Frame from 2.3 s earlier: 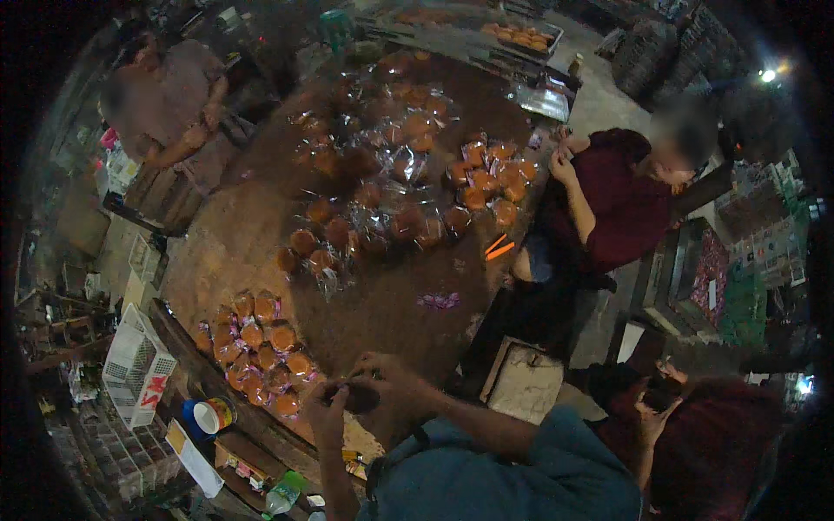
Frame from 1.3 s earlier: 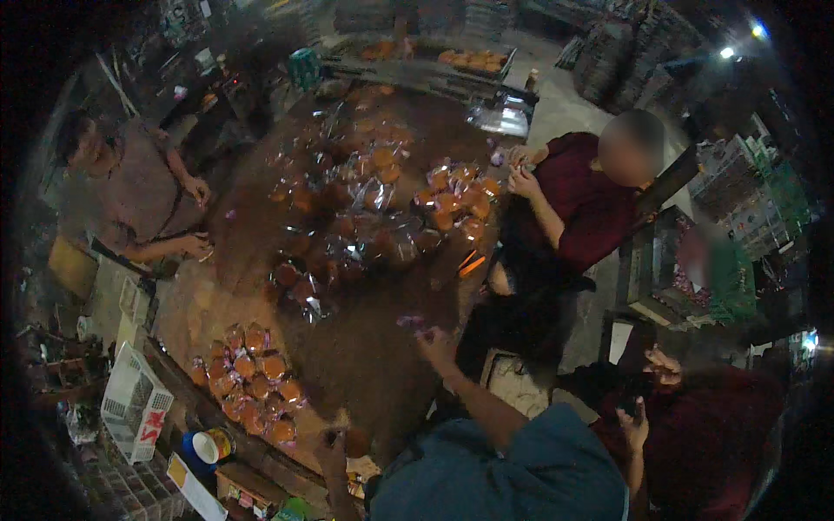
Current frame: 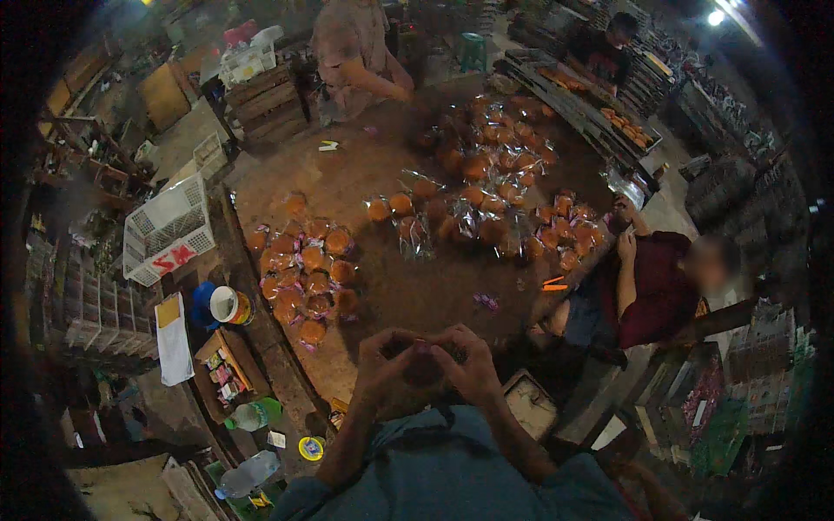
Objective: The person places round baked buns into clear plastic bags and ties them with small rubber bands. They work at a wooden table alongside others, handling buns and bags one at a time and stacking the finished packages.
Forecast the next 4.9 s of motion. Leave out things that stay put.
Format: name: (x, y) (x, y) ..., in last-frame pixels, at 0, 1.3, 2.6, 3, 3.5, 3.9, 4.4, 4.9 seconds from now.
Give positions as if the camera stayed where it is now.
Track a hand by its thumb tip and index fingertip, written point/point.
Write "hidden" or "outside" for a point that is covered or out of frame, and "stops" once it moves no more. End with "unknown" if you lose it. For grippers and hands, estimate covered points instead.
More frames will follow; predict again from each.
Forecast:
round bun in clear plastic bag: (421, 366) (407, 352) (364, 243) stops
round bun in clear plastic bag: hidden hidden (406, 331) (408, 358) (399, 366) (409, 369) (404, 371) (414, 359)
small metal stapler: hidden (468, 309) (487, 316) (452, 329) hidden hidden hidden hidden
left hand: (423, 347)/(419, 341) (408, 325)/(412, 319) (400, 324)/(399, 314) (392, 344)/(402, 342) (388, 356)/(384, 337) (403, 356)/(396, 344) (396, 354)/(390, 339) (406, 339)/(403, 331)
right hand: (433, 351)/(433, 341) (477, 283)/(472, 285) (459, 311)/(452, 301) (426, 328)/(431, 319) (404, 358)/(405, 347) (412, 352)/(412, 336) (405, 353)/(404, 345) (413, 334)/(416, 331)

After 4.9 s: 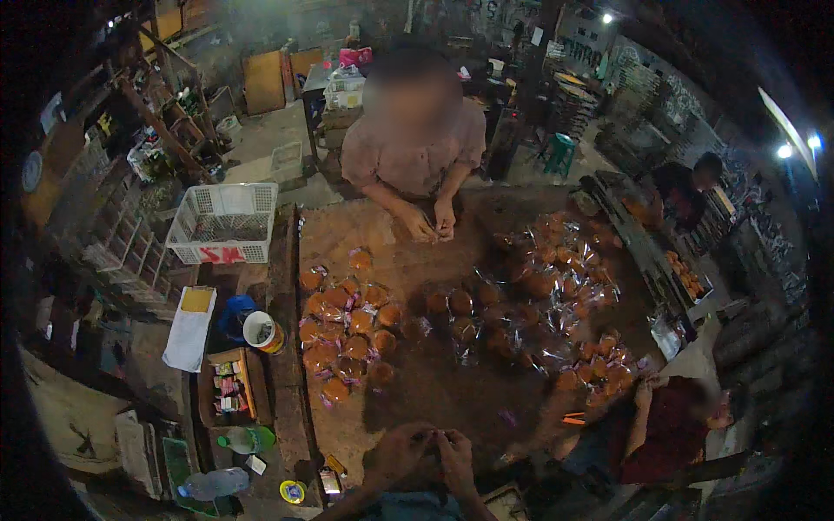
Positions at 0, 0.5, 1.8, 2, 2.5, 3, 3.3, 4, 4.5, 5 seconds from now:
round bun in clear plastic bag: (430, 456) (423, 442) (379, 451) (382, 449) (423, 456) (418, 460) (422, 462) (450, 453) (449, 430) (444, 457)
small metal stapler: hidden hidden hidden hidden hidden hidden (464, 444) (476, 435) (506, 414) (500, 424)
small pink label: hidden hidden (498, 412) (511, 413) (424, 438) (425, 441) hidden hidden hidden hidden
left hand: (431, 438)/(429, 429) (422, 429)/(417, 420) (375, 442)/(375, 435) (377, 440)/(376, 434) (423, 446)/(423, 435) (418, 445)/(419, 438) (429, 456)/(429, 449) (449, 445)/(448, 439) (447, 424)/(445, 418) (453, 451)/(457, 438)
right hand: (437, 433)/(440, 431) (427, 432)/(433, 422) (495, 409)/(501, 411) (507, 407)/(509, 409) (432, 444)/(434, 436) (427, 444)/(432, 438) (454, 434)/(454, 428) (496, 415)/(482, 426) (521, 393)/(511, 397) (492, 403)/(475, 420)

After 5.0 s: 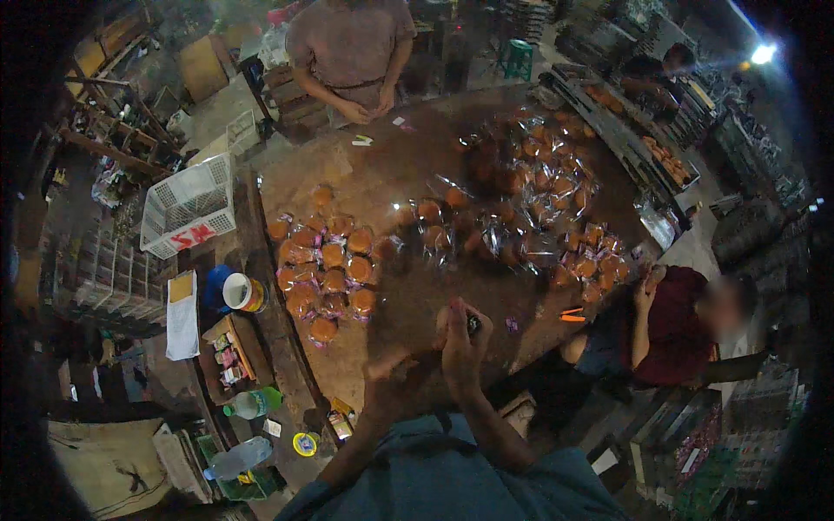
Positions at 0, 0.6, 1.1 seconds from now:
round bun in clear plastic bag: (420, 371) (400, 374) (399, 372)
small metal stapler: (472, 326) (460, 328) (420, 348)
left hand: (428, 363)/(429, 348) (392, 356)/(397, 349) (391, 351)/(392, 346)
right hand: (456, 302)/(445, 325) (433, 319)/(433, 331) (405, 351)/(406, 341)

